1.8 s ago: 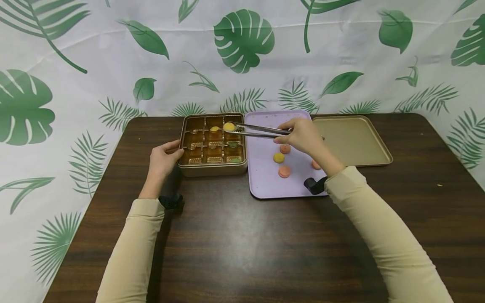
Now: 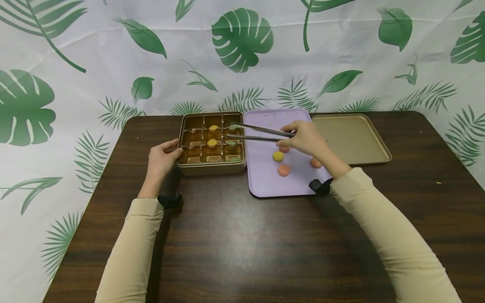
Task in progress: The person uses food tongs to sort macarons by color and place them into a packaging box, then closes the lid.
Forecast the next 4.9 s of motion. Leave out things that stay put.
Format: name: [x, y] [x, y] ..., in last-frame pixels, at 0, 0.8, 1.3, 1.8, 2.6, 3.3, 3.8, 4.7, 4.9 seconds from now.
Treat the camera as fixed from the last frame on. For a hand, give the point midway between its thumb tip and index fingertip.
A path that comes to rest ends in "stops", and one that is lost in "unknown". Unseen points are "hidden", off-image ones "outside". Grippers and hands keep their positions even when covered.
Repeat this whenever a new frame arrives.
metal food tongs: [260, 133] [297, 150] [305, 155] [307, 159] [308, 159] [304, 149] [293, 140] [251, 149] [245, 154]
yellow macaron: [278, 156] [278, 156] [278, 156] [278, 156] [278, 156] [275, 143] [261, 134] [221, 148] [216, 154]
right hand: [281, 137] [316, 154] [323, 160] [326, 163] [327, 162] [325, 154] [313, 144] [273, 151] [267, 154]

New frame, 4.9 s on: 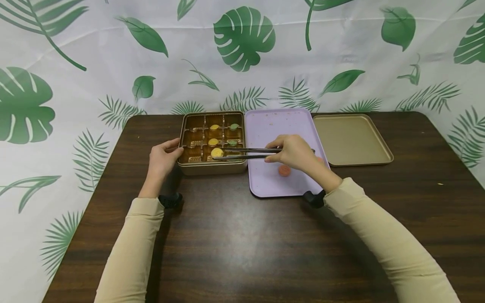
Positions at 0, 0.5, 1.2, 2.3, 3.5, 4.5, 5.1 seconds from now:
metal food tongs: [246, 153] [245, 154] [256, 142] [301, 143] [314, 152] stops
right hand: [268, 154] [266, 155] [276, 147] [320, 148] [333, 158] stops

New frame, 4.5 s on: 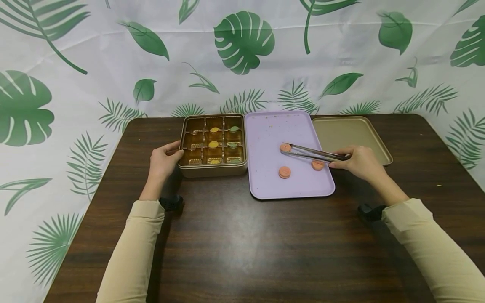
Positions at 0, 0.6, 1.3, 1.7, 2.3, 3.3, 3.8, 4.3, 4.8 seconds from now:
metal food tongs: [314, 154] [314, 152] [311, 139] [300, 127] [265, 116] [228, 126] [225, 129] [232, 125] [269, 116]
pink macaron: [285, 148] [286, 146] [280, 131] [267, 118] [233, 110] [201, 122] [199, 125] [199, 135] [199, 135]
right hand: [333, 159] [334, 157] [331, 145] [320, 132] [286, 121] [247, 130] [242, 132] [251, 129] [287, 123]

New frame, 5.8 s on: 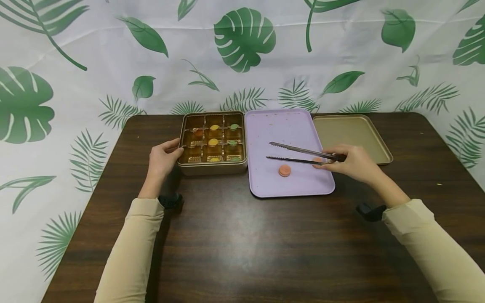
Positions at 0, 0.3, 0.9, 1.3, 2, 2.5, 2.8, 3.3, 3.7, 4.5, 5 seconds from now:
metal food tongs: [303, 155] [307, 165] [313, 172] [316, 173] [317, 169] [313, 151] [296, 139] [255, 130] [236, 134] [223, 138] [223, 138]
pink macaron: [284, 170] [284, 170] [284, 170] [284, 171] [286, 165] [281, 145] [261, 133] [224, 125] [206, 131] [198, 136] [196, 136]
right hand: [324, 160] [327, 168] [332, 174] [335, 176] [337, 172] [334, 155] [314, 143] [275, 132] [255, 136] [242, 141] [241, 141]

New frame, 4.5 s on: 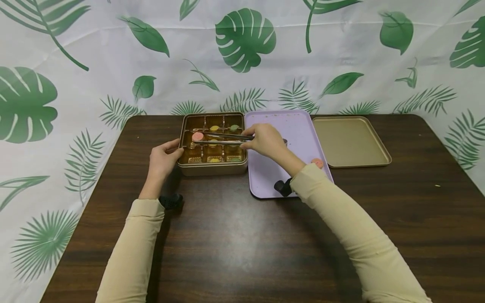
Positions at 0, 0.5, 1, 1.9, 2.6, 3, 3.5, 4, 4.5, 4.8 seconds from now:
metal food tongs: [224, 139] [223, 139] [223, 139] [264, 125] [306, 141] [326, 150] [339, 162] [345, 166] [350, 168] [350, 167]
right hand: [242, 141] [241, 141] [242, 141] [286, 129] [327, 145] [345, 154] [358, 166] [364, 170] [370, 171] [369, 170]

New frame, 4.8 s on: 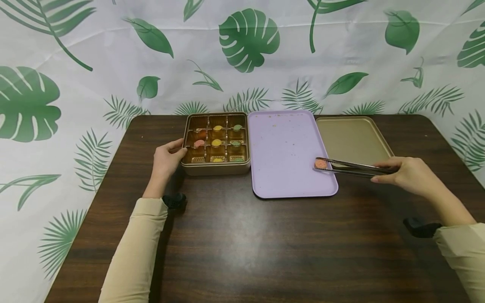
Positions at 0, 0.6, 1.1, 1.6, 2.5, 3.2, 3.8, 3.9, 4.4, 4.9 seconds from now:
metal food tongs: [354, 168] [350, 162] [345, 147] [324, 134] [266, 130] [231, 149] [223, 153] [223, 153] [223, 153] [249, 133]
pink macaron: [321, 164] [316, 156] [312, 138] [292, 125] [233, 125] [203, 148] [197, 154] [197, 155] [196, 162] [196, 162]
right hand: [373, 171] [369, 166] [365, 151] [345, 139] [286, 134] [252, 148] [243, 153] [242, 153] [244, 153] [270, 138]

